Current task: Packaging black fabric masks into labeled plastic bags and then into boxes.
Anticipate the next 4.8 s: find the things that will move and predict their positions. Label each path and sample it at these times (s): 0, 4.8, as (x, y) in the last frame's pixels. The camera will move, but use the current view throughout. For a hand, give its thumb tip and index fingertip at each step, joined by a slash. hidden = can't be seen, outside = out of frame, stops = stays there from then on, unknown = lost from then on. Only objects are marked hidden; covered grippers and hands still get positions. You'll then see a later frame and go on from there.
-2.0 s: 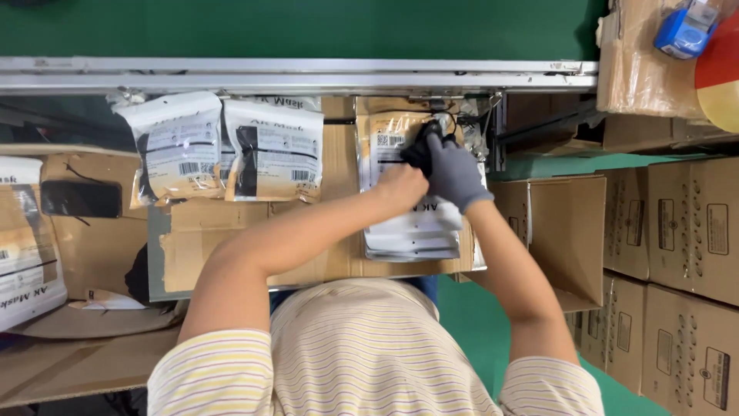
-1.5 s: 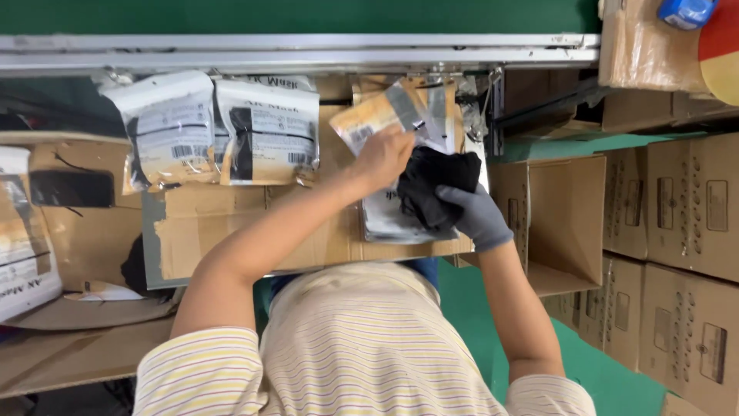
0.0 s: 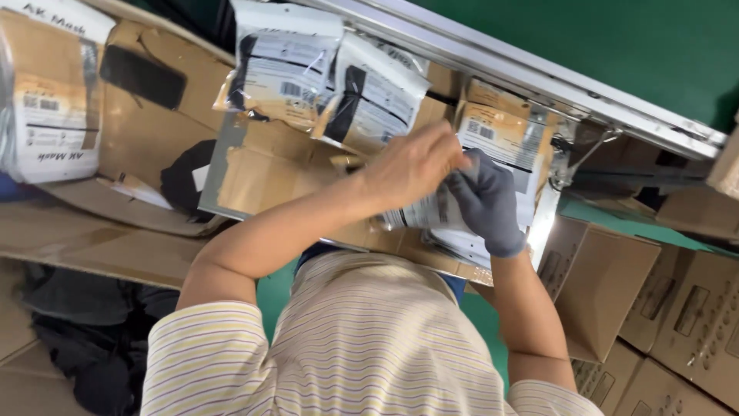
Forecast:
AK Mask plastic bag: (421, 202) (383, 92)
left hand: (455, 163)/(452, 154) outside
right hand: (442, 179)/(441, 174) (586, 35)/(619, 14)

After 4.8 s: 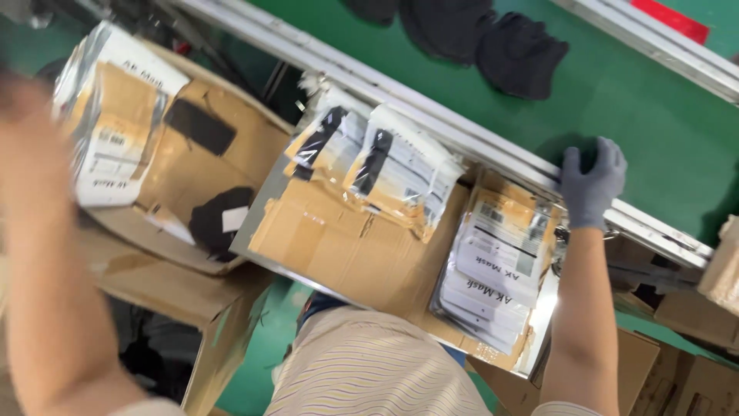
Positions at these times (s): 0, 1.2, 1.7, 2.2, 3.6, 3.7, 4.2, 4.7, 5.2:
bundle of black masks: (520, 55) (564, 86) (575, 152) (576, 239) (580, 263) (595, 273) (538, 312) (536, 290) hidden
small bunch of black masks: hidden outside (543, 50) hidden hidden hidden hidden hidden hidden
AK Mask plastic bag: (499, 237) (499, 237) (499, 237) (499, 237) (506, 247) (508, 245) (511, 233) (501, 263) (410, 294)
left hand: (89, 74)/(78, 72) (484, 26)/outside (525, 89)/(546, 58) (533, 262)/(569, 187) (486, 276)/(492, 272) (491, 276)/(493, 271) (519, 268)/(517, 265) (505, 317)/(523, 296) (478, 336)/(477, 333)
right hand: (571, 152)/(598, 140) (564, 87)/(597, 88) (580, 151)/(603, 144) (556, 251)/(613, 227) (564, 277)/(587, 252) (573, 288)/(602, 263) (529, 308)/(526, 288) (512, 303)/(507, 287) (425, 331)/(428, 306)

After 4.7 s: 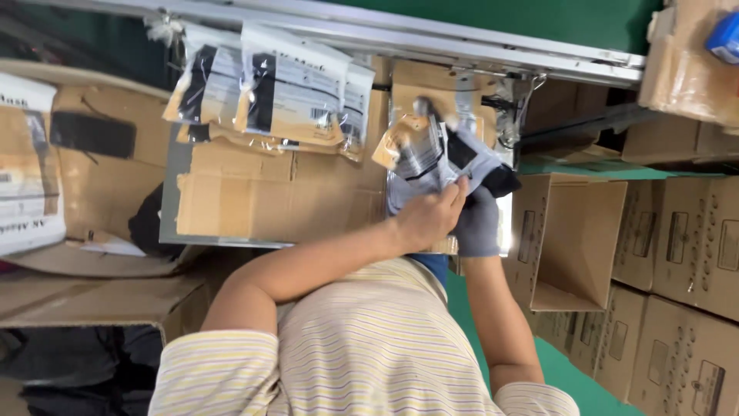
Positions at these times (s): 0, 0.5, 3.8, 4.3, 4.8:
AK Mask plastic bag: (433, 150) (355, 216) (248, 94) stops
small bunch of black masks: hidden hidden (63, 411) (36, 402) (135, 183)
left hand: (450, 201)/(460, 173) (426, 228)/(425, 225) (65, 406)/outside (55, 408)/outside unknown
right hand: (461, 188)/(453, 175) (388, 247)/(384, 223) unknown

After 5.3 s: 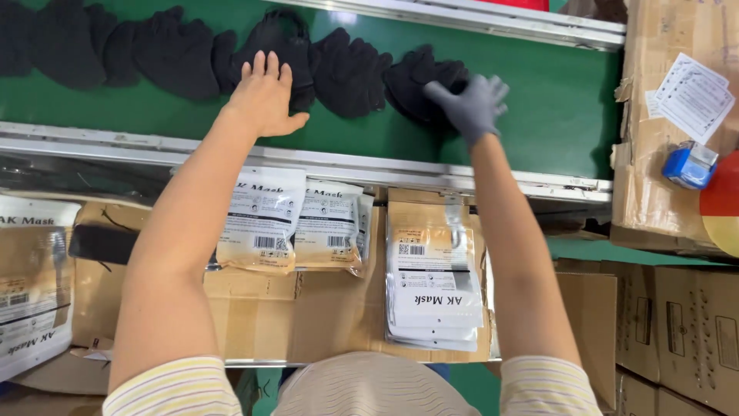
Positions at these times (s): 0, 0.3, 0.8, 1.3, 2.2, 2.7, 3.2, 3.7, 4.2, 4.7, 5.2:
small bunch of black masks: (275, 55) (276, 53) (313, 54) (385, 60) hidden hidden hidden hidden hidden hidden hidden
bundle of black masks: (425, 86) (476, 78) (382, 80) (438, 139) (432, 241) (453, 258) (488, 290) (470, 298) (425, 344) hidden hidden
AK Mask plastic bag: (433, 266) (433, 266) (433, 266) (433, 266) (433, 266) (419, 262) (415, 260) (410, 241) (378, 342) (383, 340) (368, 303)
left hand: (298, 112)/(282, 64) (287, 94)/(285, 65) (328, 104)/(325, 74) (371, 125)/(378, 86) (409, 258)/(433, 203) (408, 308)/(421, 289) (428, 305)/(431, 297) (437, 287)/(440, 276) (422, 333)/(419, 318) (415, 340)/(410, 331) (369, 262)/(375, 263)
right hand: (435, 88)/(472, 92) (473, 81)/(486, 67) (386, 91)/(422, 66) (446, 142)/(462, 125) (419, 266)/(433, 220) (462, 267)/(464, 239) (483, 306)/(486, 268) (454, 297)/(450, 278) (411, 362)/(401, 340) (410, 349)/(408, 322) (398, 297)/(396, 292)

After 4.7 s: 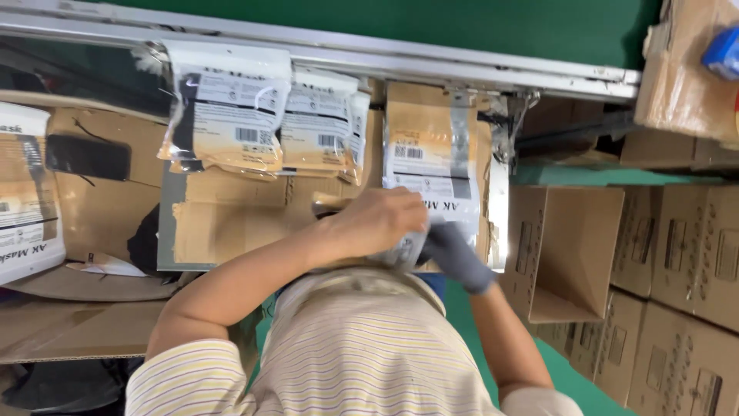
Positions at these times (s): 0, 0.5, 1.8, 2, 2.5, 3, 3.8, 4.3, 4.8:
AK Mask plastic bag: (387, 237) (374, 189) (269, 106) stops
bundle of black masks: hidden hidden outside outside outside (462, 0) (434, 138) (421, 144) (445, 150)
left hand: (422, 230)/(417, 222) (373, 146)/(380, 144) outside outside outside outside (420, 182)/(448, 80) (410, 164)/(444, 81) (416, 214)/(423, 188)
right hand: (415, 251)/(413, 225) (404, 188)/(402, 184) (559, 32)/(566, 36) (557, 34)/(567, 38) outside outside (424, 155)/(457, 88) (420, 166)/(424, 125) (451, 175)/(452, 142)

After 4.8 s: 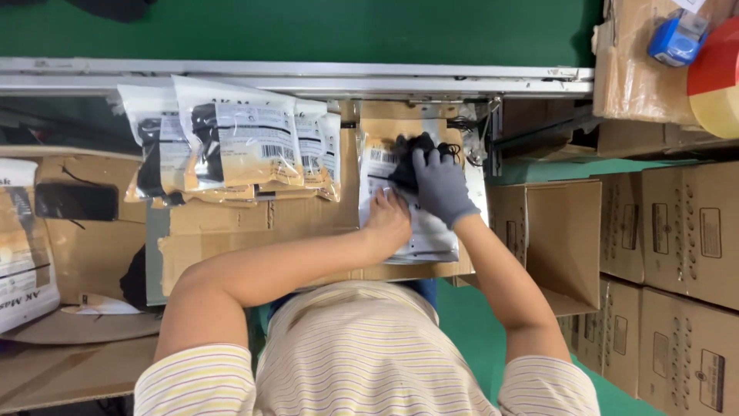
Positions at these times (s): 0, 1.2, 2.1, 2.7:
bundle of black masks: (416, 159) (449, 188) hidden hidden
AK Mask plastic bag: (398, 185) (397, 188) (348, 206) (290, 131)
left hand: (395, 224)/(399, 199) (423, 232)/(426, 205) (350, 208)/(331, 206) (217, 127)/(184, 83)
right hand: (423, 183)/(420, 151) (431, 212)/(421, 204) (336, 214)/(337, 206) (291, 172)/(270, 150)

